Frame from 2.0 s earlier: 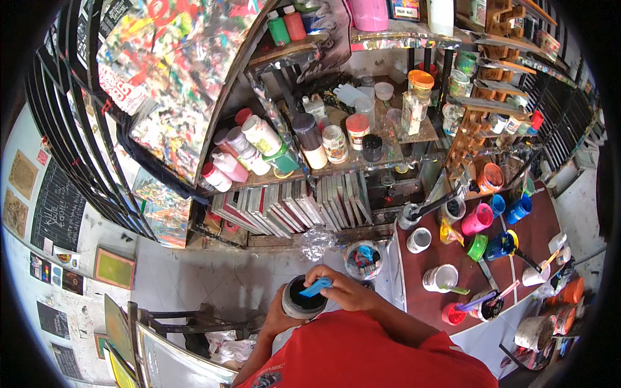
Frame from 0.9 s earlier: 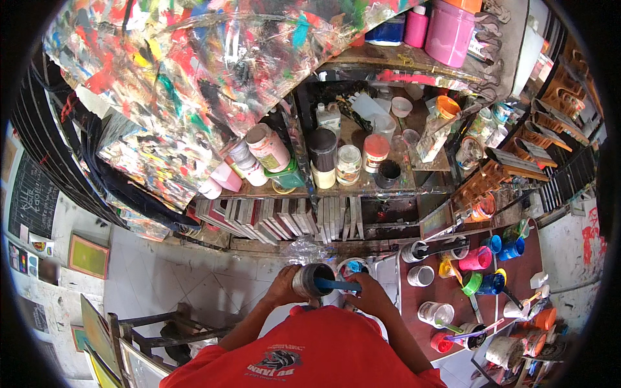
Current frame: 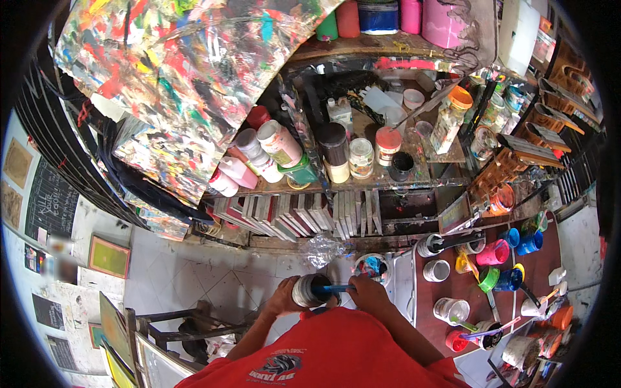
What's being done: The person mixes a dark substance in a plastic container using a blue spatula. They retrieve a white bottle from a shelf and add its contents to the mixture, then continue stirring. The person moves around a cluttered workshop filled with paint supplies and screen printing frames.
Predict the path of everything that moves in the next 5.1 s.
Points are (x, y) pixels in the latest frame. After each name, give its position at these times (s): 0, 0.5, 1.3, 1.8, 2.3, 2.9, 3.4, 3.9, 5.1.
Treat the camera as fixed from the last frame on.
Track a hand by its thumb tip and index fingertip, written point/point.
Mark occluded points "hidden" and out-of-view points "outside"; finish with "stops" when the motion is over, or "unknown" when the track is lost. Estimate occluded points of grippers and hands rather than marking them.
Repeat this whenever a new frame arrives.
plastic container of dark ink: (311, 291) (314, 293) (304, 282) (303, 276) (303, 269) (325, 271) (329, 274) (328, 271) (321, 268)
blue spatula: (333, 289) (335, 293) (321, 285) (322, 282) (319, 278) (343, 281) (343, 283) (356, 274) (344, 277)
left hand: (308, 309)/(302, 277) (309, 309)/(302, 279) (298, 299)/(292, 269) unknown
right hand: (347, 289)/(353, 286) (350, 291)/(354, 288) (336, 289)/(339, 283) (334, 282)/(335, 280) (326, 286)/(331, 281) (350, 293)/(353, 284) (352, 288)/(352, 286) (363, 284)/(367, 277) (357, 285)/(359, 282)

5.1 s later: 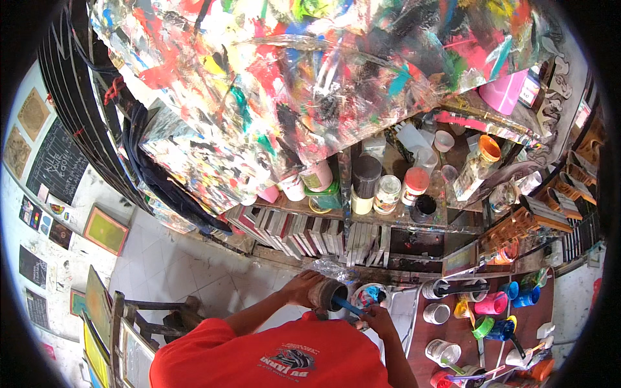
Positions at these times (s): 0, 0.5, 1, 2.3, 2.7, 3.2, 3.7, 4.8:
plastic container of dark ink: (328, 295) (330, 285) (335, 283) (350, 271) (356, 275) (361, 285) (353, 298) (325, 304)
blue spatula: (348, 307) (347, 302) (347, 300) (366, 294) (387, 305) (382, 299) (375, 313) (353, 324)
left hand: (315, 307)/(324, 277) (317, 300)/(325, 267) (326, 297)/(329, 264) (342, 287)/(342, 253) (348, 292)/(348, 258) (349, 301)/(357, 265) (339, 313)/(348, 277) (312, 318)/(324, 286)
right hand: (360, 316)/(361, 313) (358, 314)/(358, 311) (354, 314)/(356, 310) (374, 319)/(377, 312) (397, 328)/(400, 319) (390, 313)/(390, 305) (383, 329)/(384, 322) (368, 339)/(370, 332)

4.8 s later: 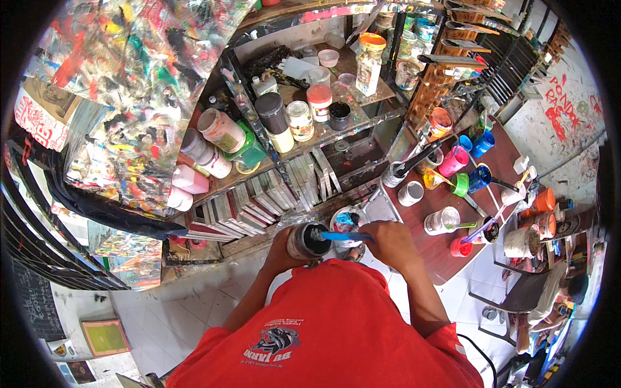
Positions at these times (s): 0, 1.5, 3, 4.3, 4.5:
plastic container of dark ink: (309, 242) (239, 267) (264, 240) (328, 246) (336, 245)
blue spatula: (343, 236) (230, 251) (256, 215) (334, 218) (341, 216)
white rectangular bottle: (267, 88) (267, 88) (373, 143) (450, 268) (447, 266)
small white bottle cap: (256, 81) (256, 81) (379, 101) (464, 262) (460, 261)
left hand: (308, 263)/(297, 228) (262, 273)/(248, 266) (281, 255)/(267, 237) (335, 272)/(322, 238) (341, 271)/(331, 236)
right hand: (367, 240)/(364, 233) (281, 90)/(278, 79) (395, 109)/(397, 104) (448, 273)/(466, 270) (440, 273)/(457, 269)

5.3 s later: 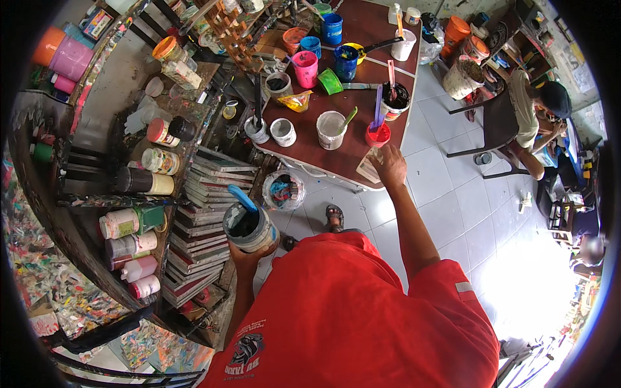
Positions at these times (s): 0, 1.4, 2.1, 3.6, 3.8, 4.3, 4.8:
plastic container of dark ink: (250, 228) (245, 242) (278, 200) (290, 166) (289, 166) (294, 170) (297, 175)
blue spatula: (244, 201) (228, 216) (286, 171) (299, 122) (299, 122) (306, 127) (310, 139)
white rectangular bottle: (371, 167) (371, 167) (373, 160) (349, 123) (350, 123) (356, 129) (349, 147)
left hand: (266, 247)/(240, 226) (266, 258)/(234, 239) (295, 221)/(266, 198) (311, 188)/(265, 166) (310, 187)/(262, 167) (314, 190)/(270, 167) (315, 197)/(270, 171)
right hand: (369, 159)/(381, 152) (380, 158)/(383, 160) (370, 174)/(382, 158) (363, 138)/(338, 114) (364, 137)/(339, 113) (372, 145)/(346, 119) (364, 162)/(363, 129)

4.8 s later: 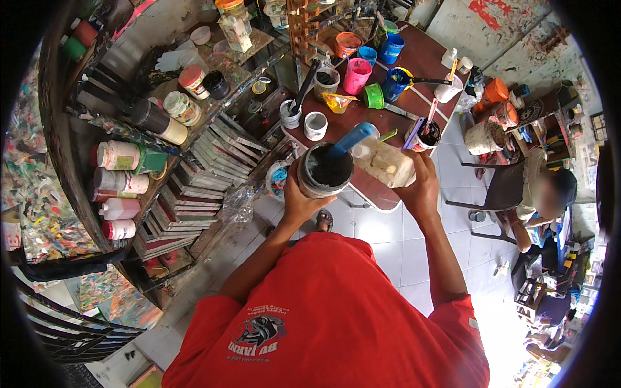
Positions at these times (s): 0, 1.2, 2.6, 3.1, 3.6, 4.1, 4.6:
plastic container of dark ink: (324, 171) (264, 203) (267, 210) (262, 215) (273, 215) (305, 206) (309, 205)
blue spatula: (349, 142) (251, 168) (258, 175) (252, 181) (275, 181) (327, 181) (325, 183)
white rectangular bottle: (384, 163) (379, 178) stops
small white bottle cap: (397, 182) (397, 182) (393, 163) (384, 166) (382, 175) (378, 191) (378, 191)
left hand: (334, 197)/(300, 158) (283, 225)/(249, 197) (291, 230)/(258, 205) (288, 235)/(256, 215) (295, 233)/(265, 209) (319, 230)/(283, 196) (318, 230)/(285, 194)
right hand: (392, 181)/(404, 151) (365, 191)/(384, 177) (388, 167)/(394, 160) (380, 171)/(386, 160) (362, 169)/(376, 142) (312, 172)/(316, 179) (343, 147)/(343, 169)

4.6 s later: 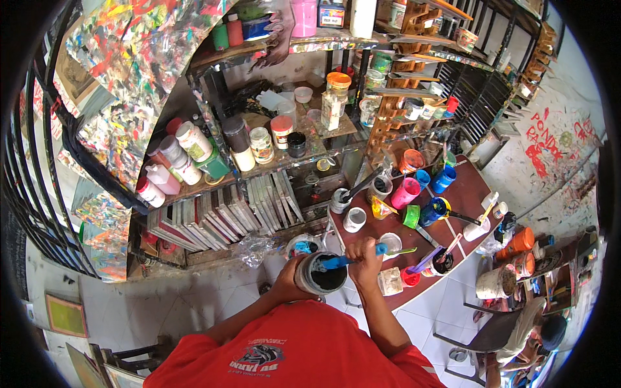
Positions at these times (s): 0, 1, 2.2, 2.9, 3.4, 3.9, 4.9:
plastic container of dark ink: (321, 274) (331, 293) (327, 294) stops
blue spatula: (346, 259) (349, 269) (374, 292) (360, 286) (358, 279) (371, 284) (372, 294)
left hand: (317, 296)/(308, 256) (310, 317)/(334, 272) (316, 319)/(325, 268) stops
right hand: (372, 239)/(364, 256) (362, 270)/(357, 274) (412, 295)/(396, 301) (394, 291)/(375, 296) (366, 283)/(363, 287) (385, 265)/(375, 289) (381, 321)/(379, 307)

